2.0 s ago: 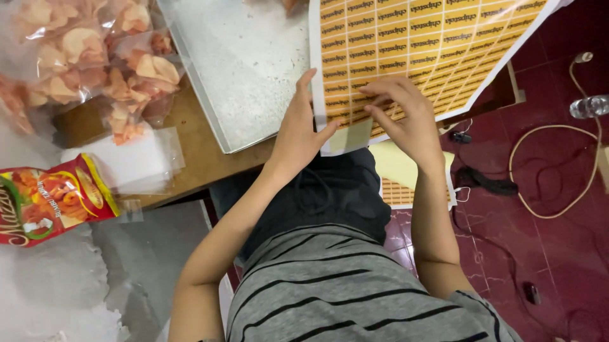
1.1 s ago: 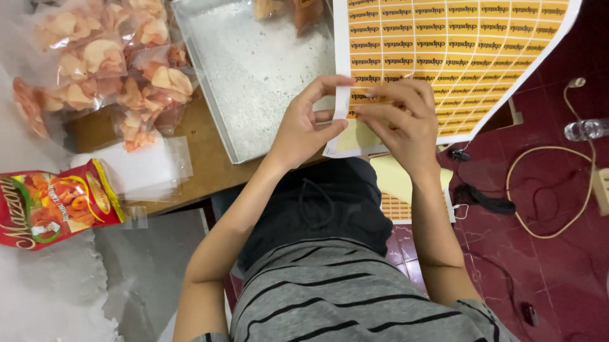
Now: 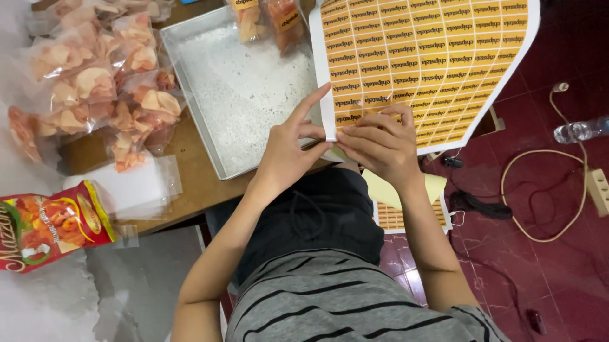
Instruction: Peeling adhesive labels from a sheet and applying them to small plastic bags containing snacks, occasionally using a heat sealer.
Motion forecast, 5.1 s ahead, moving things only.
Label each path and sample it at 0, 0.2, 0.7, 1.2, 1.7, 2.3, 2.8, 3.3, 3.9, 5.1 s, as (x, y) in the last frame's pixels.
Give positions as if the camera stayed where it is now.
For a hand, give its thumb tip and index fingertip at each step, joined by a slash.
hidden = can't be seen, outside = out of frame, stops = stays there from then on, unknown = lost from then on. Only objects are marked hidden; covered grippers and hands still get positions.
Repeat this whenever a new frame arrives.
sheet of orange labels: (419, 62) (422, 57) (422, 59) (416, 64) (413, 64) (405, 64) stops
small clear bag of chips: (24, 133) (24, 133) (24, 133) (24, 133) (24, 133) (24, 133) (24, 133) (24, 133) (24, 133) (104, 92)
small orange label sticker: (346, 136) (347, 134) (342, 133) (343, 122) (324, 127) (194, 143) (107, 185) (76, 185) (1, 164) hidden
left hand: (331, 148)/(328, 86) (330, 146)/(330, 86) (327, 142)/(332, 99) (323, 138)/(327, 103) (315, 137)/(317, 89) (219, 122)/(235, 103) (144, 147)/(111, 131) (93, 171)/(62, 159) (19, 162)/outside (81, 126)/(24, 102)
right hand: (337, 139)/(338, 139) (337, 137)/(338, 138) (341, 130)/(338, 129) (357, 107)/(350, 108) (348, 107)/(342, 108) (241, 121)/(236, 120) (148, 158)/(143, 157) (126, 158)/(121, 153) (81, 170)/(67, 131) (131, 96)/(120, 65)

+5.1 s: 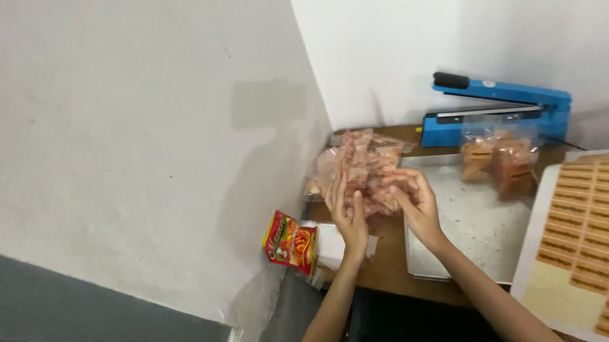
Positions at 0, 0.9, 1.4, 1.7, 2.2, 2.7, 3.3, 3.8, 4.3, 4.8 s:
small clear bag of chips: (366, 181) (423, 180) (434, 189) (437, 192) (438, 195) (450, 208) (457, 218) (447, 233) (458, 241) (461, 238)
small orange label sticker: hidden hidden hidden hidden (468, 166) (480, 169) (487, 179) (484, 187) (513, 191) (500, 247)
left hand: (358, 192)/(345, 172) (440, 196)/(411, 156) (442, 203)/(418, 160) (442, 202)/(434, 174) (444, 208)/(437, 179) (458, 230)/(448, 190) (466, 238)/(465, 200) (466, 253)/(452, 205) (480, 267)/(462, 199) (483, 260)/(461, 198)
right hand: (392, 186)/(395, 169) (441, 179)/(449, 168) (445, 180)/(466, 165) (448, 185)/(472, 169) (446, 185)/(473, 171) (457, 193)/(494, 170) (462, 218)/(499, 183) (463, 242)/(496, 191) (485, 254)/(525, 195) (516, 249)/(510, 244)

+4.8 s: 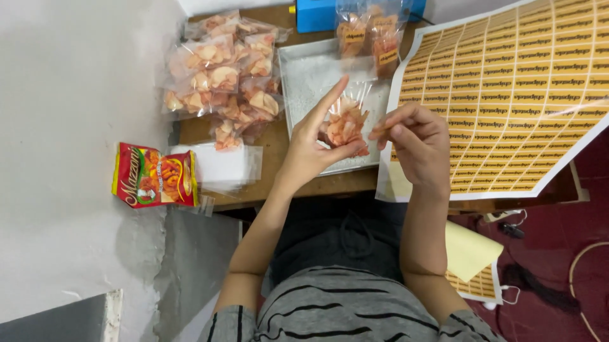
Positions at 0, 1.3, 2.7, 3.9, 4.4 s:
small clear bag of chips: (345, 126) (354, 134) (348, 143) (350, 144) (349, 126)
small orange label sticker: (379, 128) (357, 131) (348, 138) (350, 134) (351, 120)
left hand: (365, 145)/(342, 79) (374, 149)/(359, 95) (342, 136)/(350, 113) (347, 136)/(354, 115) (356, 123)/(329, 80)
right hand: (392, 127)/(388, 123) (368, 128)/(372, 120) (354, 134)/(372, 107) (354, 132)/(358, 126) (359, 119)/(359, 117)

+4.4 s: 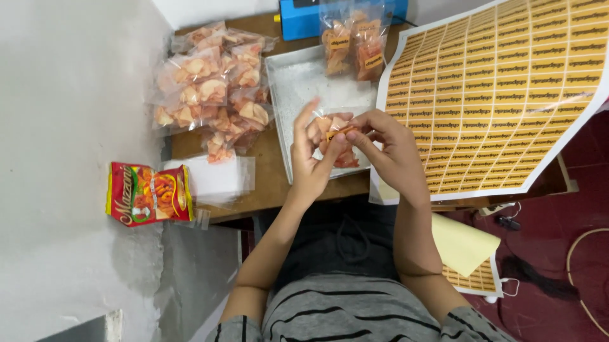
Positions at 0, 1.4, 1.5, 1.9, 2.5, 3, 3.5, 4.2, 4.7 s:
small clear bag of chips: (338, 139) (363, 151) (362, 151) (362, 152) (359, 145) (361, 145) (359, 136) (360, 141) (344, 79)
small orange label sticker: (340, 132) (365, 139) (363, 139) (361, 141) (359, 134) (364, 133) (360, 126) (365, 133) (344, 78)
left hand: (344, 135)/(316, 95) (367, 146)/(370, 117) (364, 146)/(369, 119) (357, 142)/(366, 116) (359, 142)/(355, 106) (356, 134)/(363, 112) (360, 132)/(359, 103) (355, 129)/(365, 118) (342, 87)/(338, 66)
right hand: (348, 131)/(348, 128) (368, 146)/(370, 134) (367, 145)/(371, 137) (368, 143)/(372, 144) (365, 135)/(364, 125) (365, 135)/(368, 119) (367, 125)/(365, 115) (365, 142)/(366, 115) (365, 75)/(364, 34)

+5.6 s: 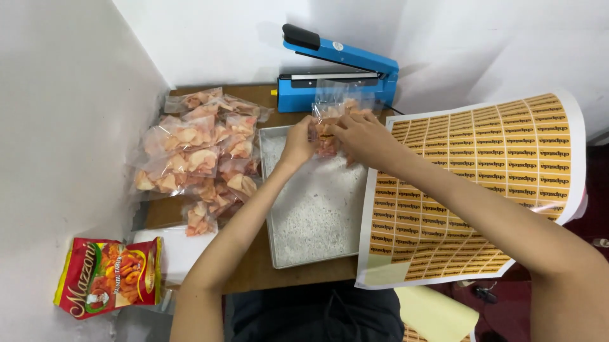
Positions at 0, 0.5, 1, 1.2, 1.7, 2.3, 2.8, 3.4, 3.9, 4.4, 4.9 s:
sheet of orange labels: (471, 190) (471, 190) (471, 190) (471, 190) (462, 207) (464, 214) (463, 219) (466, 216) (469, 216) (471, 213) (469, 218)
small orange label sticker: hidden hidden hidden hidden (459, 293) (459, 293) (459, 293) hidden hidden (486, 309) (518, 303)
left hand: (322, 145)/(320, 127) (317, 146)/(304, 120) (372, 222)/(361, 185) (385, 248)/(373, 211) (399, 264)/(401, 214) (420, 245)/(430, 240) (437, 274)/(442, 243) (434, 280)/(446, 244) (433, 279)/(444, 239) (429, 278)/(442, 235) (426, 274)/(426, 227)
right hand: (348, 165)/(325, 130) (337, 156)/(322, 139) (410, 213)/(402, 193) (426, 241)/(416, 217) (420, 254)/(421, 242) (433, 258)/(436, 245) (431, 270)/(435, 255) (432, 272)/(433, 258) (434, 272)/(433, 266) (436, 273)/(434, 270) (480, 258)/(474, 255)

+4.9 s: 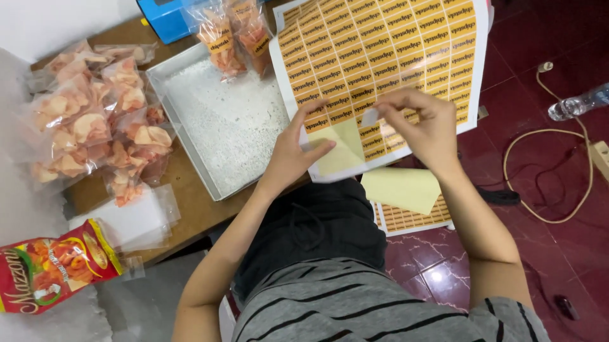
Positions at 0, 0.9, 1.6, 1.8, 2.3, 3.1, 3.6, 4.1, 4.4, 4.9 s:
sheet of orange labels: (379, 74) (349, 81) stops
small clear bag of chips: (149, 138) (149, 138) (149, 138) (147, 132) (94, 150) (178, 138) (169, 132) (162, 141) stops
small orange label sticker: (370, 117) (205, 180) (129, 175) (127, 167) (115, 146) (72, 189) (48, 176) (59, 207) (25, 257) (27, 244)
left hand: (338, 142)/(326, 97) (244, 155)/(238, 129) (158, 164)/(128, 152) (151, 151)/(142, 133) (90, 136)/(77, 138) (155, 168)/(108, 134) (173, 161)/(76, 131) (171, 172)/(123, 140) (176, 174)/(131, 147) (178, 178)/(128, 148)
right hand: (382, 105)/(374, 104) (251, 148)/(250, 147) (180, 148)/(171, 133) (175, 142)/(175, 135) (161, 121)/(157, 114) (163, 141)/(160, 131) (159, 123)/(158, 120) (184, 144)/(178, 135) (174, 168)/(164, 159) (171, 162)/(160, 150)

